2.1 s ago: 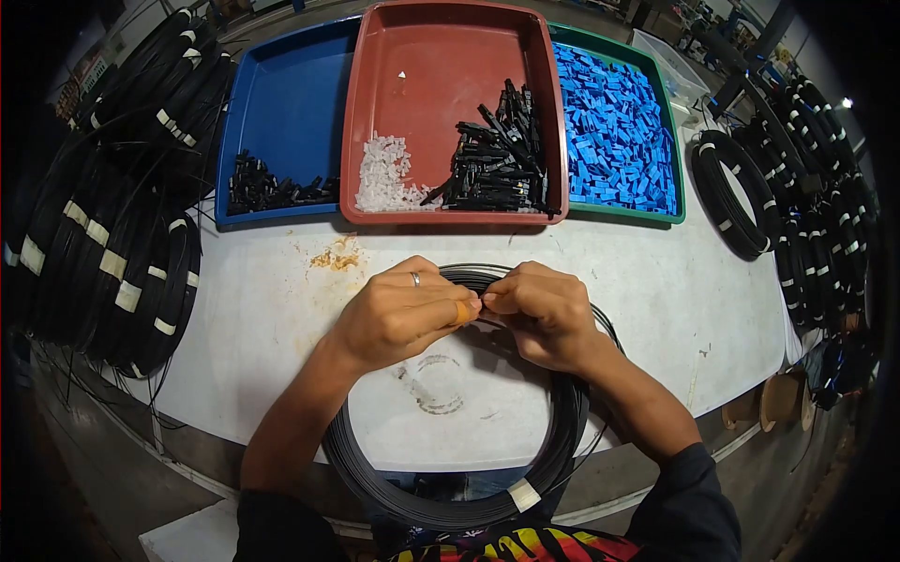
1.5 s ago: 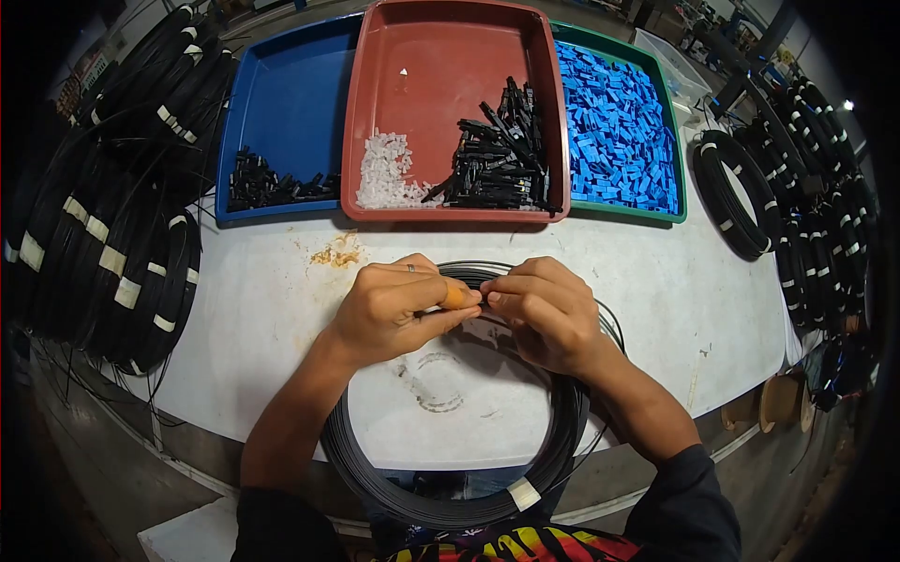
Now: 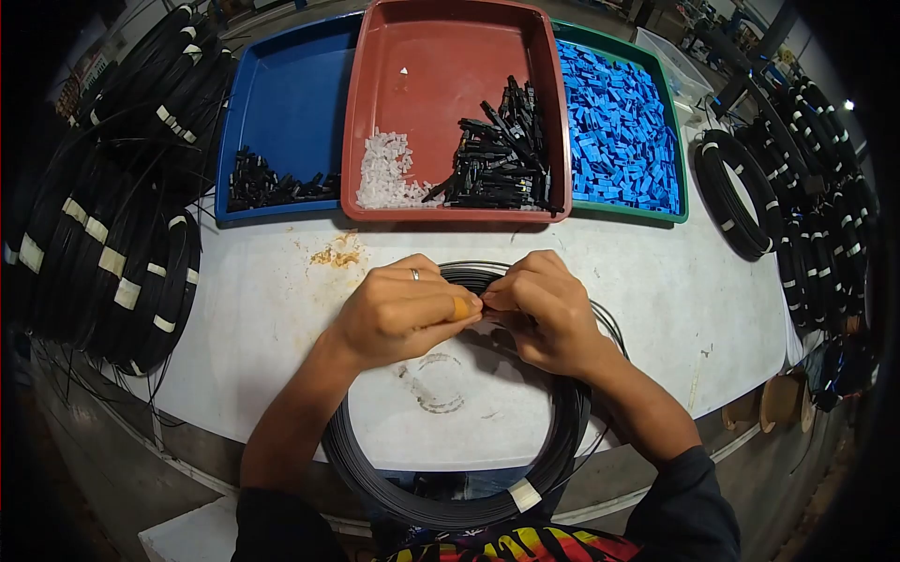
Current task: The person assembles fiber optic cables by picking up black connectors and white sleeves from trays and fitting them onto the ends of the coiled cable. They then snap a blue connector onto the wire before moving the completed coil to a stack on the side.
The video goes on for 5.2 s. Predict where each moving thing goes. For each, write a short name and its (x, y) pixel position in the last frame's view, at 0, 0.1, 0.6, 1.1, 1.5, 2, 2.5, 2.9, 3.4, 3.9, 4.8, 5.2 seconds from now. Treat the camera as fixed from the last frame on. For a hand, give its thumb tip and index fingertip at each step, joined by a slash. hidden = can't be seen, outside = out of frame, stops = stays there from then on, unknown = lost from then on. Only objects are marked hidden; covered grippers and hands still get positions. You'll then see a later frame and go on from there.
right hand: (492, 320)/(498, 314) (498, 311)/(502, 310) (503, 321)/(499, 312) (499, 321)/(503, 312) (499, 320)/(501, 313) (500, 316)/(502, 309) (498, 319)/(501, 315) (503, 315)/(505, 311) (500, 314)/(507, 306) (501, 319)/(510, 315) (514, 318)/(510, 310) (512, 314)/(505, 301)

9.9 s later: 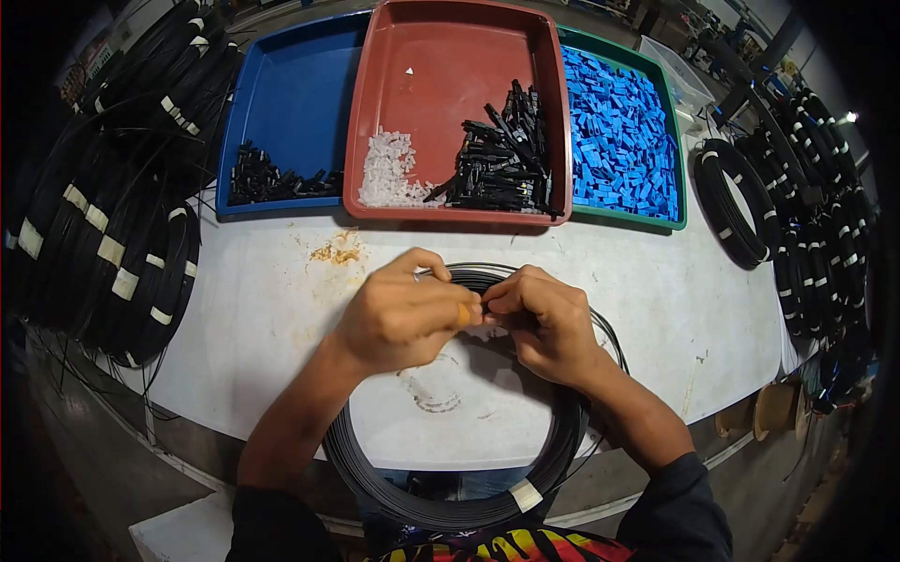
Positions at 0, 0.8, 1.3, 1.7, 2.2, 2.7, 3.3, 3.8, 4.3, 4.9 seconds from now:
coil of black cable with white tape: (457, 398) (457, 397) (455, 398) (457, 397) (454, 398) (459, 398) (461, 400) (457, 402) (422, 419) (477, 491)
blue fiber connector: hidden hidden hidden hidden (465, 299) (465, 304) (462, 295) (465, 288) (448, 220) (693, 453)
left hand: (475, 320)/(470, 317) (477, 315)/(467, 308) (476, 317)/(467, 316) (478, 313)/(477, 314) (473, 307)/(478, 293) (480, 317)/(458, 195) (479, 323)/(451, 193) (329, 439)/(286, 391) (377, 539)/(296, 474) outside
right hand: (506, 325)/(503, 313) (508, 319)/(506, 313) (507, 322)/(505, 309) (513, 321)/(509, 311) (503, 314)/(508, 305) (501, 303)/(552, 249) (496, 305)/(534, 242) (492, 328)/(500, 259) (509, 296)/(504, 224) (548, 390)/(588, 312)

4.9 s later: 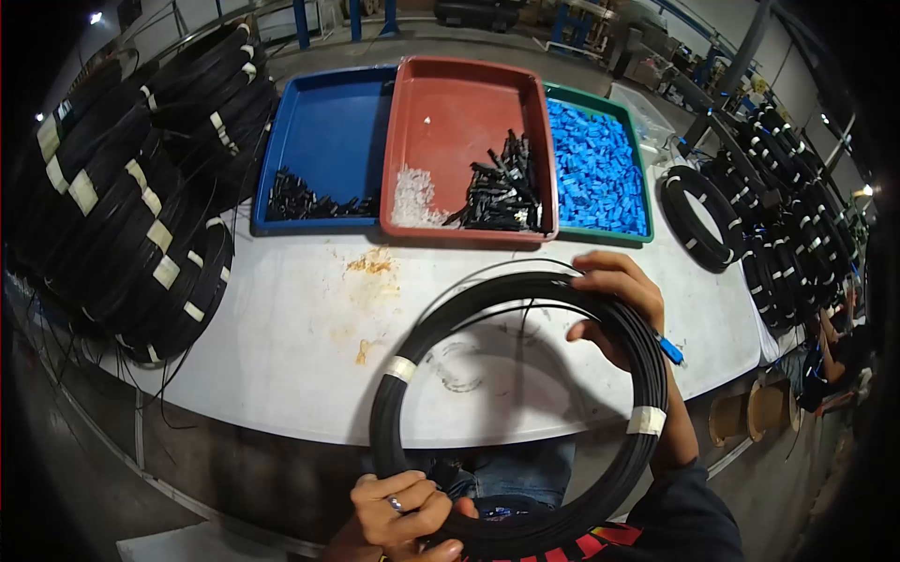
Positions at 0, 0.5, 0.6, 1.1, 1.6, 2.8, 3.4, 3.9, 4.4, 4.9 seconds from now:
coil of black cable with white tape: (517, 413) (505, 409) (504, 409) (506, 408) (502, 410) (498, 407) (495, 409) (499, 410) (473, 405) (450, 366)
blue fiber connector: (671, 350) hidden hidden hidden hidden (713, 309) (621, 280) hidden hidden hidden
left hand: (468, 505)/(453, 541) (484, 487)/(510, 505) (481, 483)/(510, 501) (479, 482)/(498, 490) (497, 524)/(501, 494) (444, 445)/(405, 393) (469, 383)/(442, 305) (439, 352)/(478, 320) (476, 338)/(497, 331) (326, 242)/(338, 234)
right hand: (557, 339)/(578, 279) (600, 369)/(590, 323) (612, 362)/(595, 325) (532, 286)/(530, 270) (544, 253)/(542, 249) (610, 237)/(598, 214) (685, 190)/(686, 177) (473, 199)/(473, 200) (432, 236)/(436, 228) (437, 277)/(425, 261)

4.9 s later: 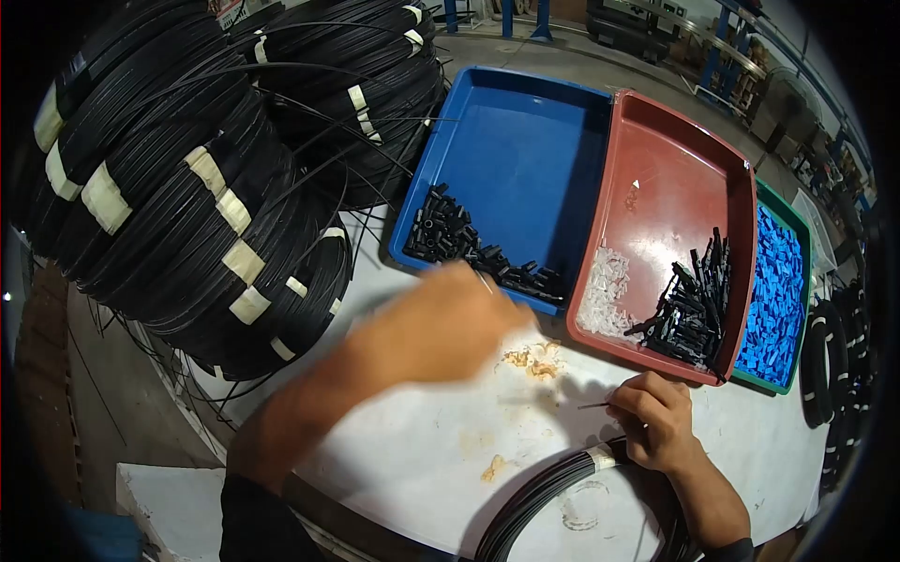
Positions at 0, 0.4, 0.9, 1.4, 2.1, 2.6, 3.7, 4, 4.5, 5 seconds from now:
coil of black cable with white tape: (588, 528) (583, 536) (589, 535) (604, 553) (621, 558) (591, 536) (589, 527) (588, 525) (596, 538) (622, 548)
small black connector boot: hidden hidden hidden hidden hidden hidden hidden hidden (627, 316) (670, 391)
left hand: (497, 339)/(514, 328) (471, 235)/(481, 226) (470, 222)/(478, 219) (568, 249)/(578, 236) (674, 444)/(684, 427) (526, 327)/(534, 320) (456, 231)/(476, 229) (462, 231)/(472, 225) (615, 324)/(616, 309) (666, 399)/(669, 386)
right hand: (610, 414)/(609, 401) (605, 430)/(597, 412) (599, 433)/(592, 412) (664, 442)/(657, 433) (704, 447)/(707, 446) (680, 442)/(684, 438) unknown

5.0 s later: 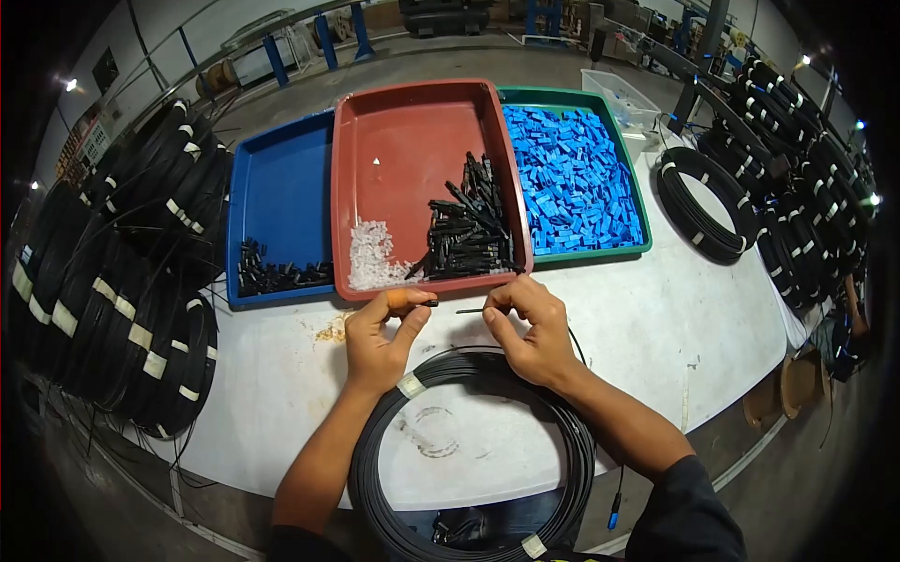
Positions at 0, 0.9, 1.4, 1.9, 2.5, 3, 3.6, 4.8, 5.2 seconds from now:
coil of black cable with white tape: (471, 459) (463, 450) (463, 451) (465, 451) (464, 452) (467, 441) (474, 410) (469, 413) (466, 454)
small black connector boot: (429, 302) (447, 325) (453, 332) (455, 333) (456, 342) hidden hidden hidden hidden
long black connector body: hidden hidden hidden hidden hidden hidden hidden (465, 244) (430, 263)
left hand: (427, 310)/(426, 299) (444, 334)/(440, 321) (443, 341)/(441, 327) (441, 342)/(439, 334) (445, 351)/(444, 345) (428, 304)/(432, 291) (472, 244)/(475, 231) (456, 253)/(471, 237) (430, 268)/(435, 251)
right hand: (489, 315)/(493, 313) (488, 327)/(489, 324) (479, 331)/(481, 327) (473, 338)/(473, 325) (468, 355)/(459, 339) (469, 352)/(463, 340) (469, 352)/(468, 336) (470, 356)/(469, 341) (476, 341)/(473, 328)

